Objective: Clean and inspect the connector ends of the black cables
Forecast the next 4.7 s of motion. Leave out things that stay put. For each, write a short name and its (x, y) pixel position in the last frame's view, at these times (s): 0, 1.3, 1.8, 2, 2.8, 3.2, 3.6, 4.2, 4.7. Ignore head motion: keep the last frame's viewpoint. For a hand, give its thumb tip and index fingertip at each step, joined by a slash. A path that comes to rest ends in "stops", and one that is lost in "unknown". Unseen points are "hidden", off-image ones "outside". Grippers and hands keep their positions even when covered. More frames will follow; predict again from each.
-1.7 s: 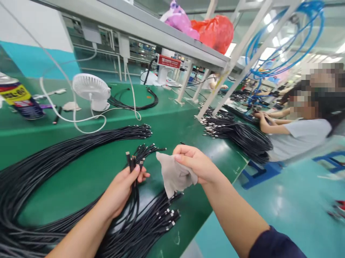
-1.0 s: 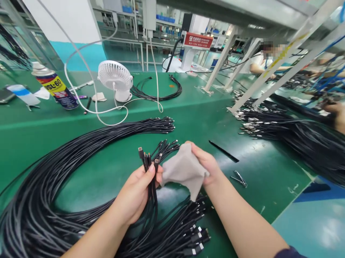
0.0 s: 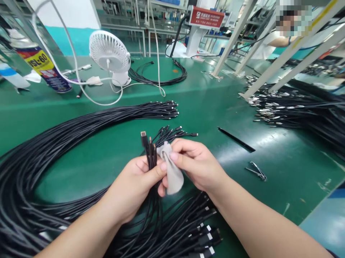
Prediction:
handful of black cables: (154, 185) (151, 187) (155, 188) (155, 188) (158, 191) (159, 194) (158, 194) (156, 190) (155, 190)
light grey cloth: (171, 168) (169, 166) (167, 156) (166, 155) (174, 164) (172, 167) (176, 165) (175, 156) (172, 153)
left hand: (175, 163)/(168, 180) (171, 157)/(164, 179) (179, 170)/(171, 175) (178, 166)/(171, 176) (181, 171)/(174, 185) (183, 176)/(175, 180) (183, 178)/(178, 181) (181, 170)/(174, 177) (180, 167)/(170, 177)
right hand: (169, 157)/(173, 162) (167, 161)/(172, 160) (171, 147)/(178, 160) (172, 147)/(175, 159) (171, 171)/(172, 165) (165, 170)/(170, 165) (169, 164)/(172, 161) (173, 154)/(178, 155) (183, 148)/(179, 159)

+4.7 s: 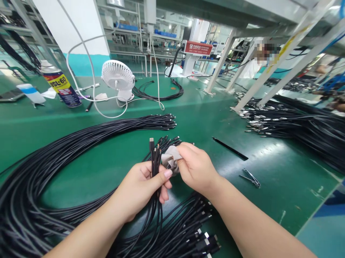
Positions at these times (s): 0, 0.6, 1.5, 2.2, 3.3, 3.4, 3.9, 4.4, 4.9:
light grey cloth: (171, 159) (176, 153) (179, 146) (174, 167) (176, 163) (176, 165) (177, 165) (176, 157) (177, 157)
left hand: (177, 171)/(169, 181) (174, 172)/(175, 187) (173, 171)/(178, 183) (172, 170)/(170, 183) (171, 162)/(164, 160) (171, 161)/(163, 161) (175, 166)/(166, 167) (176, 169)/(168, 170) (175, 169)/(166, 169)
right hand: (180, 154)/(177, 164) (179, 144)/(174, 151) (189, 138)/(175, 147) (169, 170)/(166, 164) (170, 156)/(172, 160) (171, 158)/(175, 158) (172, 157)/(177, 158) (175, 149)/(176, 159) (183, 149)/(179, 158)

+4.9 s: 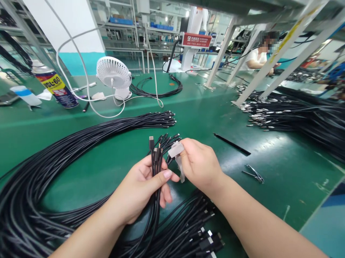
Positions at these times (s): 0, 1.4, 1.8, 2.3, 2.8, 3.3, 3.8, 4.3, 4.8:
handful of black cables: (156, 191) (146, 197) (147, 190) (153, 186) (154, 189) stops
light grey cloth: (177, 156) (206, 146) (208, 145) (215, 143) stops
left hand: (176, 169)/(166, 169) (157, 177)/(152, 177) (157, 178)/(154, 178) (162, 182)/(159, 180) (162, 182)/(161, 181) (162, 183)/(160, 181) (162, 183)/(160, 180) (164, 183)/(174, 210) (164, 184)/(175, 207)
right hand: (183, 148)/(180, 157) (212, 134)/(207, 134) (194, 130)/(190, 135) (181, 170)/(173, 165) (181, 170)/(173, 163) (177, 168)/(175, 165) (179, 169)/(176, 166) (173, 182)/(167, 171) (173, 181)/(169, 175)

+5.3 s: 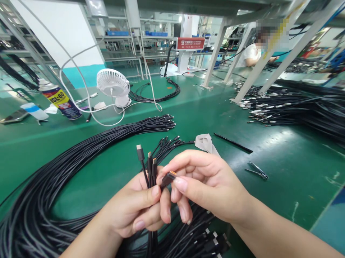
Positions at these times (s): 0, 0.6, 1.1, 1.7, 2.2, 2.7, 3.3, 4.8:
handful of black cables: (152, 193) (153, 193) (153, 193) (158, 195) stops
left hand: (163, 189)/(172, 198) (164, 187)/(170, 203) (164, 186)/(169, 207) (171, 184)/(176, 189) (174, 183)/(177, 213) (172, 183)/(177, 216) (173, 184)/(187, 201) (172, 183)/(179, 199)
right hand: (171, 183)/(166, 178) (168, 182)/(165, 177) (164, 186)/(159, 180) (163, 179)/(176, 180) (161, 183)/(179, 186) (169, 180)/(167, 177) (172, 179)/(168, 177) (171, 184)/(168, 177)

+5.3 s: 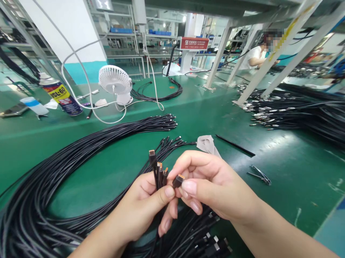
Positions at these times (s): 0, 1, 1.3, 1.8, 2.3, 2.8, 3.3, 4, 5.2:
left hand: (177, 187)/(180, 208) (177, 186)/(180, 206) (177, 189)/(181, 205) (176, 186)/(182, 201) (177, 186)/(181, 205) (177, 187)/(180, 208) (178, 187)/(180, 208) (177, 187)/(180, 210) (177, 177)/(178, 196)
right hand: (177, 188)/(173, 181) (175, 192)/(172, 182) (179, 193)/(174, 183) (177, 192)/(174, 181) (175, 193)/(173, 181) (177, 194)/(174, 181) (176, 194)/(174, 182) (181, 194)/(174, 181) (167, 182)/(171, 169)

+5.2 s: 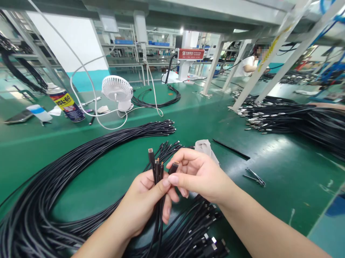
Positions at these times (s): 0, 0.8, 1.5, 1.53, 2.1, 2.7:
handful of black cables: (158, 196) (157, 197) (154, 202) (154, 202) (159, 196) (162, 193)
left hand: (176, 178)/(177, 196) (173, 179)/(174, 186) (157, 185)/(162, 196) (157, 187)/(162, 197) (177, 177)/(178, 182) (171, 170)/(173, 177)
right hand: (167, 182)/(170, 170) (187, 151)/(179, 154) (167, 176)/(175, 185) (167, 177)/(174, 186) (164, 167)/(170, 170) (166, 160)/(169, 163)

